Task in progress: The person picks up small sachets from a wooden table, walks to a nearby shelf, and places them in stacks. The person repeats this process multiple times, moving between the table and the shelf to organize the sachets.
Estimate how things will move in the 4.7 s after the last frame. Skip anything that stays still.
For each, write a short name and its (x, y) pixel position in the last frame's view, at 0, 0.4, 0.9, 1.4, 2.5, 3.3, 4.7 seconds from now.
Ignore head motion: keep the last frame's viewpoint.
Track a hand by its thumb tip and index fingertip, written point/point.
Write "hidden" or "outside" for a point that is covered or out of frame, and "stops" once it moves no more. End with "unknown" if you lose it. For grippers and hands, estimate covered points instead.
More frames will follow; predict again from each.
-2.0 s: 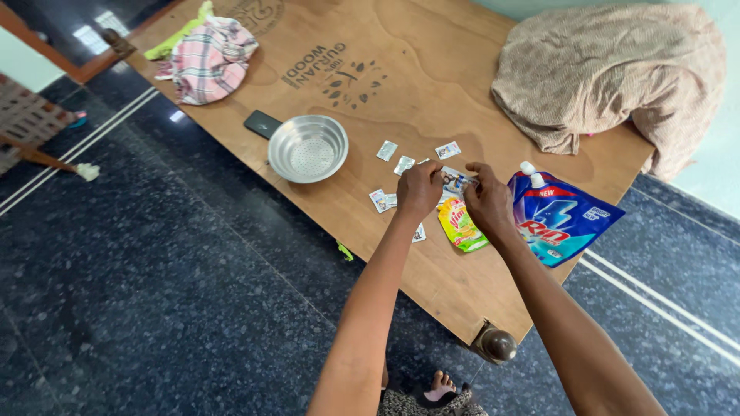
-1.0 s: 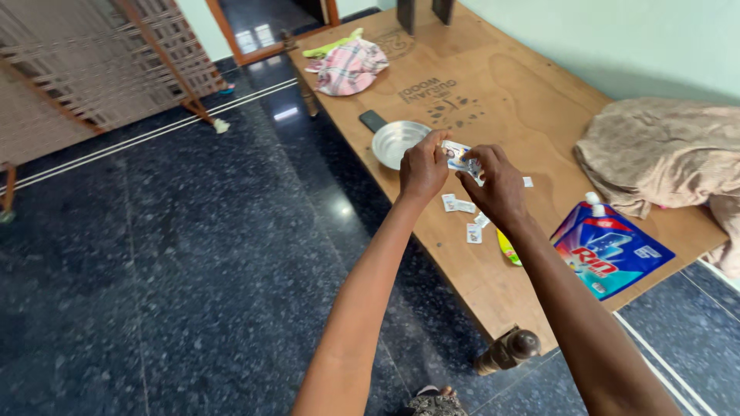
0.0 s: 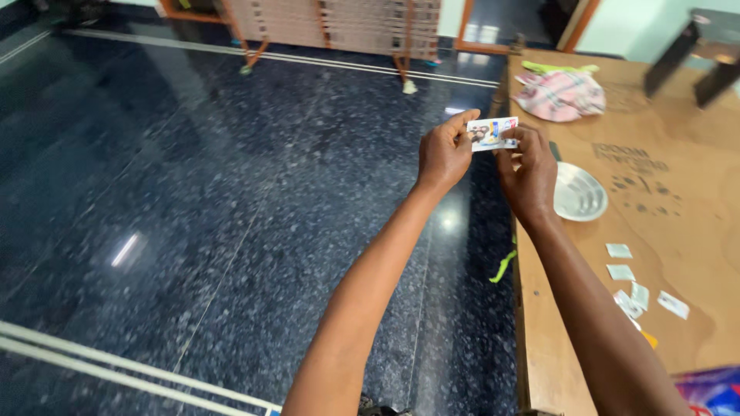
small bunch of white printed sachets: (493, 134) (413, 123) (292, 150) (44, 281) outside hidden hidden
left hand: (467, 133)/(475, 111) (397, 134)/(397, 106) (287, 162)/(270, 128) (68, 285)/(22, 254) outside unknown
right hand: (499, 148)/(509, 137) (424, 133)/(430, 124) (312, 150)/(312, 141) (108, 258)/(88, 253) outside unknown

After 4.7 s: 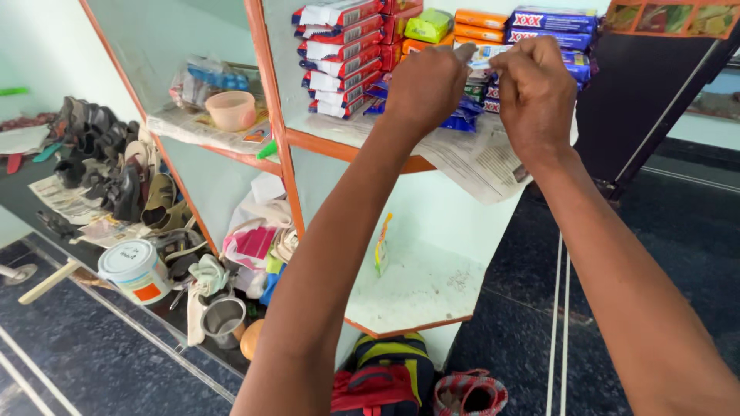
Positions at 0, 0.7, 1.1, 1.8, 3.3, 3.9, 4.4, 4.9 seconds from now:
small bunch of white printed sachets: (486, 57) (469, 65) hidden hidden hidden (461, 72) hidden hidden
left hand: (463, 64)/(466, 49) (457, 61)/(463, 61) (457, 61)/(461, 64) (453, 65)/(454, 69) (495, 78)/(509, 63) (607, 234)/(639, 205) outside unknown
right hand: (509, 67)/(497, 61) (496, 55)/(488, 57) (486, 63)/(482, 67) (485, 76)/(478, 71) (527, 107)/(515, 91) (615, 251)/(634, 226) outside outside

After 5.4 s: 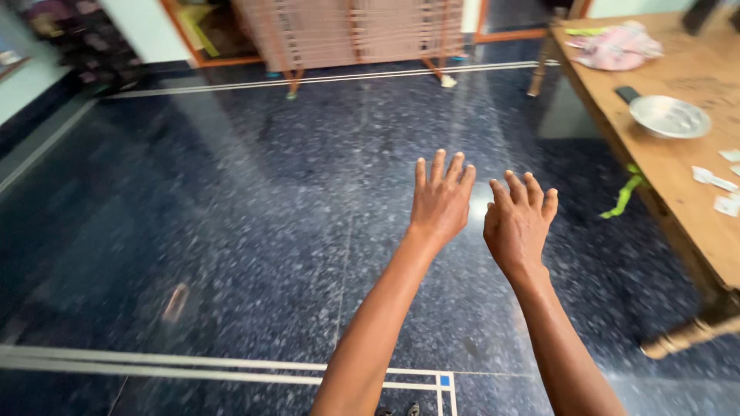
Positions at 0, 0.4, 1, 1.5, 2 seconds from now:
left hand: (463, 191)/(470, 166) (537, 202)/(548, 179) (670, 200)/(688, 180) (731, 199)/outside (726, 189)/outside
right hand: (494, 207)/(494, 182) (559, 219)/(567, 195) (681, 221)/(694, 197) (736, 213)/outside outside

